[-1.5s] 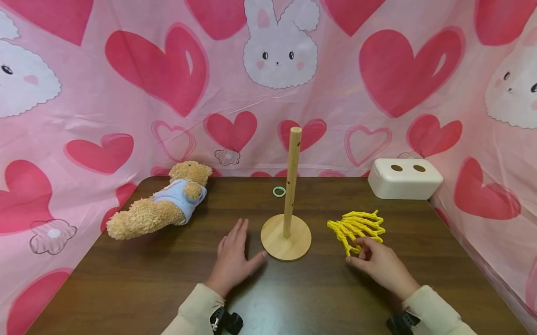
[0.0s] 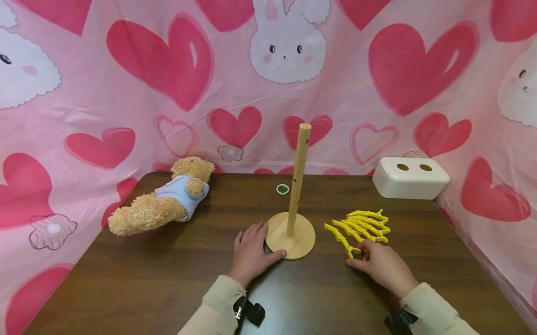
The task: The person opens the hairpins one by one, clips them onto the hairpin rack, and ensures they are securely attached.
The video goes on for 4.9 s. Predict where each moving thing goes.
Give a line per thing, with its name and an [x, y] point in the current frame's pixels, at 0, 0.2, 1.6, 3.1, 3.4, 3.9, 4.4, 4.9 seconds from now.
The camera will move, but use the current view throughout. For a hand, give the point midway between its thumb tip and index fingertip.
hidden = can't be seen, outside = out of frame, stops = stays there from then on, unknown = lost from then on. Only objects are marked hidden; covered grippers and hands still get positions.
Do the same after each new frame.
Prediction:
yellow hair clip: [341, 238] [340, 238] [316, 236] [303, 228] [302, 227] [297, 225] stops
right hand: [353, 260] [353, 261] [332, 251] [318, 239] [316, 239] [312, 236] [309, 233] [311, 230]

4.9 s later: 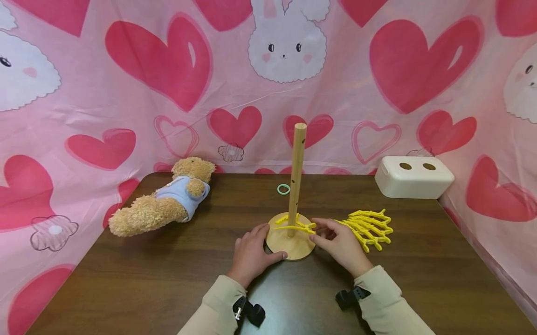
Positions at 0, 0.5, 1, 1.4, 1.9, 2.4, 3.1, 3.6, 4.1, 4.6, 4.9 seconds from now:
yellow hair clip: [354, 232] [354, 232] [354, 232] [352, 231] [343, 232] [344, 233] [333, 220] [320, 221] [309, 221] [304, 218] [303, 218]
right hand: [312, 231] [330, 232] [350, 234] [356, 240] [356, 237] [359, 248] [347, 233] [336, 234] [324, 235] [317, 232] [317, 230]

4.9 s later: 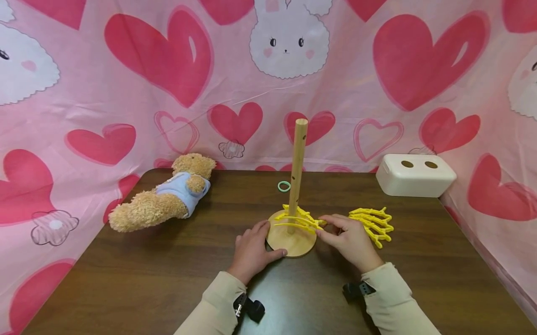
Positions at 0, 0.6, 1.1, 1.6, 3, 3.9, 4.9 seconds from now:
yellow hair clip: [369, 232] [369, 232] [369, 232] [369, 232] [353, 231] [355, 231] [344, 216]
right hand: [317, 228] [309, 227] [312, 222] [319, 229] [358, 235] [371, 244] [363, 223]

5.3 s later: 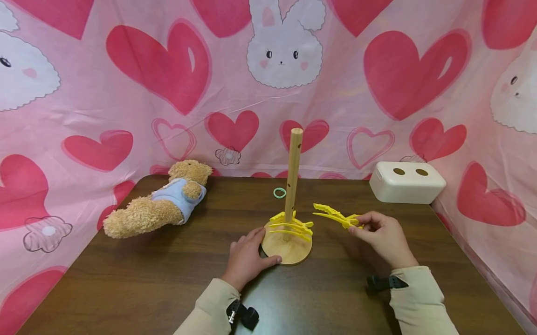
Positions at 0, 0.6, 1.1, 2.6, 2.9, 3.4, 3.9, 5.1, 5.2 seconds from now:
wooden hairpin rack: [289, 212] [291, 214] [295, 218] stops
yellow hair clip: [335, 215] [330, 214] [319, 214] [325, 216] [329, 217] [310, 220] [303, 223] stops
right hand: [354, 226] [348, 226] [335, 226] [339, 227] [348, 228] [329, 231] [320, 234] stops

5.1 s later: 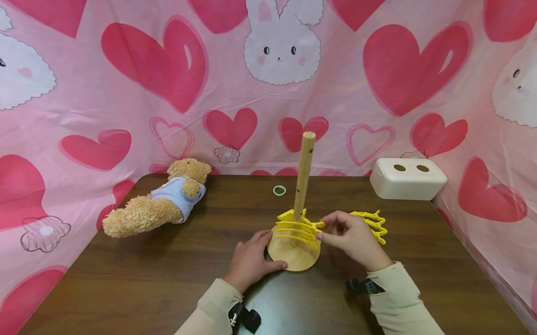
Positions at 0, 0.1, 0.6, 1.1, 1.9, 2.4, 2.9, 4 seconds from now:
yellow hair clip: [372, 230] [372, 230] [372, 230] [372, 230] [372, 230] [372, 230] [365, 229] [352, 217]
right hand: [319, 232] [319, 232] [318, 231] [329, 226] [369, 222] [385, 233] [383, 238] [372, 223]

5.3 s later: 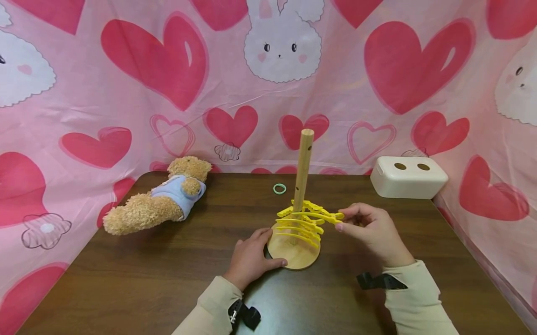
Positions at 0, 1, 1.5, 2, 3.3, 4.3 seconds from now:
yellow hair clip: [318, 211] [303, 210] stops
right hand: [339, 221] [321, 220] [321, 220] [330, 220] [383, 215] [382, 232]

